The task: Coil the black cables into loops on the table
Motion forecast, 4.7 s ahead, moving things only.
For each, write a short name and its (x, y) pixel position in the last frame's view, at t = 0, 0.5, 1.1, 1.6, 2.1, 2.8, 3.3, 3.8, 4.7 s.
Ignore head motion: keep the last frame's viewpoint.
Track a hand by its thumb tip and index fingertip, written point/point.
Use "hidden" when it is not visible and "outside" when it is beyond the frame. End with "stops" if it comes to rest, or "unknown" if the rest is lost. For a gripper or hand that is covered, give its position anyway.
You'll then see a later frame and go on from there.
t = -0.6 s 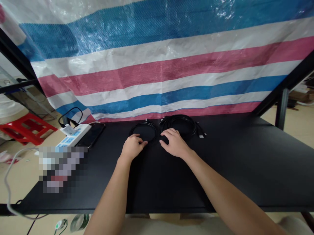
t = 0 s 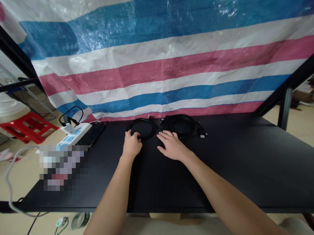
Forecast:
black cable: (180, 125) (180, 125) (181, 126) (186, 120) (170, 122) (156, 122) (164, 120) (163, 123) (162, 117)
left hand: (138, 140)/(140, 135) (140, 137)/(141, 135) (138, 136)/(135, 131) (157, 137)/(152, 127) (135, 124)/(137, 137) (117, 125)/(120, 135) (101, 130)/(104, 139) (101, 130)/(103, 139) (110, 124)/(111, 136)
right hand: (157, 146)/(154, 137) (161, 139)/(158, 135) (191, 125)/(195, 129) (209, 112)/(202, 115) (207, 113)/(197, 115) (199, 121)/(198, 122) (234, 113)/(227, 122) (184, 124)/(204, 118) (201, 110)/(201, 121)

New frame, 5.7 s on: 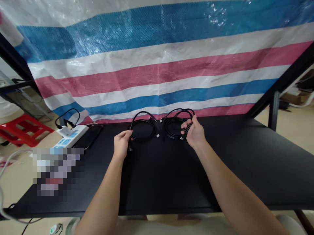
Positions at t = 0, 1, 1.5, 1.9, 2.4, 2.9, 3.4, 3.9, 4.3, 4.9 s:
black cable: (166, 122) (158, 133) (152, 138) (152, 138) (148, 139) (141, 130) stops
left hand: (132, 131)/(133, 132) (151, 140)/(151, 137) (145, 135)/(138, 141) (144, 132)/(141, 129) (141, 130)/(131, 137) (134, 132)/(126, 129) (145, 140)/(138, 132) (146, 143)/(144, 137) (145, 144)/(150, 138) (144, 141)/(149, 137)
right hand: (193, 111)/(189, 123) (168, 132)/(177, 141) (156, 135)/(163, 144) (156, 134)/(160, 135) (156, 137)/(159, 140) (151, 126)/(154, 128) (151, 128)/(153, 124) (147, 129)/(146, 127) (150, 132)/(149, 130) (183, 127)/(184, 125)

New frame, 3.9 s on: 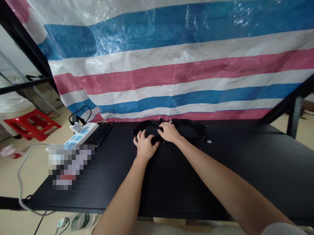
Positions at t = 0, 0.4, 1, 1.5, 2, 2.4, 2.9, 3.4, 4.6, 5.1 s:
black cable: (190, 130) (190, 130) (190, 130) (190, 129) (197, 124) (194, 128) (184, 127) (174, 124) (180, 122) (180, 122)
left hand: (157, 143)/(155, 137) (156, 144)/(161, 138) (155, 141)/(160, 137) (153, 140)/(156, 137) (156, 135)/(154, 129) (173, 145)/(171, 134) (153, 128)/(152, 139) (139, 122)/(144, 137) (123, 127)/(125, 133) (119, 131)/(122, 135)
right hand: (158, 130)/(157, 127) (162, 132)/(160, 130) (196, 129)/(196, 127) (201, 132)/(201, 132) (212, 119)/(214, 122) (205, 123)/(207, 122) (224, 119)/(218, 123) (201, 132)/(204, 133) (233, 115)/(228, 121) (197, 126)/(222, 120)

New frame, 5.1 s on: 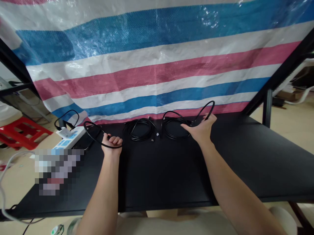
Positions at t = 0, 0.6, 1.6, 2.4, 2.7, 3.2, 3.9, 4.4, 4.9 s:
black cable: (162, 121) (161, 118) (165, 120) (165, 128) (159, 132) (153, 136) (150, 134) (138, 126) (138, 129)
left hand: (105, 133)/(108, 137) (111, 128)/(112, 136) (131, 130)/(130, 135) (149, 140)/(145, 130) (151, 132)/(151, 136) (133, 124)/(144, 134) (143, 133)/(136, 127) (127, 133)/(123, 127) (139, 137)/(138, 132)
right hand: (180, 123)/(202, 116) (205, 110)/(201, 121) (180, 121)/(183, 124) (178, 119)/(183, 130) (169, 126)/(174, 135) (159, 130)/(163, 135) (159, 132)/(159, 134) (147, 122)/(147, 124) (145, 127)/(144, 129)

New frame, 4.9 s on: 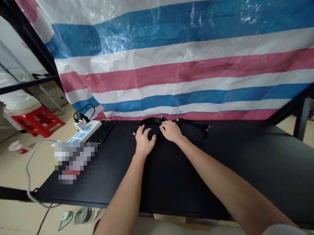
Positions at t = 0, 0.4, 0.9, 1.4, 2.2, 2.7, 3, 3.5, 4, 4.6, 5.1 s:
black cable: (193, 131) (193, 131) (193, 131) (193, 130) (199, 124) (193, 130) (190, 131) (183, 150) (181, 130) (184, 125) (183, 126)
left hand: (154, 136)/(152, 131) (155, 139)/(162, 136) (159, 139)/(162, 134) (138, 132)/(137, 129) (156, 132)/(152, 126) (170, 138)/(168, 135) (161, 129)/(157, 137) (157, 125)/(155, 140) (136, 120)/(142, 136) (143, 120)/(145, 133) (149, 123)/(149, 134)
right hand: (160, 126)/(158, 128) (161, 136)/(159, 128) (185, 130)/(182, 128) (207, 129)/(207, 128) (219, 119)/(216, 123) (211, 126)/(206, 128) (239, 114)/(226, 121) (197, 136)/(194, 134) (213, 124)/(217, 125) (224, 118)/(223, 122) (207, 122)/(209, 123)

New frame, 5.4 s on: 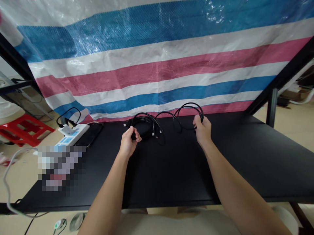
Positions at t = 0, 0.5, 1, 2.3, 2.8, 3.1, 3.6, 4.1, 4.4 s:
black cable: (167, 121) (166, 122) (158, 125) (148, 132) (140, 125) (139, 127) (148, 130) (173, 126) (173, 125)
left hand: (133, 122)/(135, 133) (137, 126)/(139, 134) (135, 126)/(138, 134) (135, 124)/(135, 133) (136, 132)/(129, 126) (136, 135)/(131, 129) (129, 133)/(124, 129) (130, 134)/(127, 130) (129, 134)/(126, 130)
right hand: (192, 114)/(195, 122) (185, 116)/(187, 119) (168, 134)/(176, 130) (158, 132)/(159, 137) (147, 120)/(148, 123) (141, 120)/(143, 117) (149, 141)/(155, 139) (174, 132)/(178, 132) (186, 121)/(184, 123)

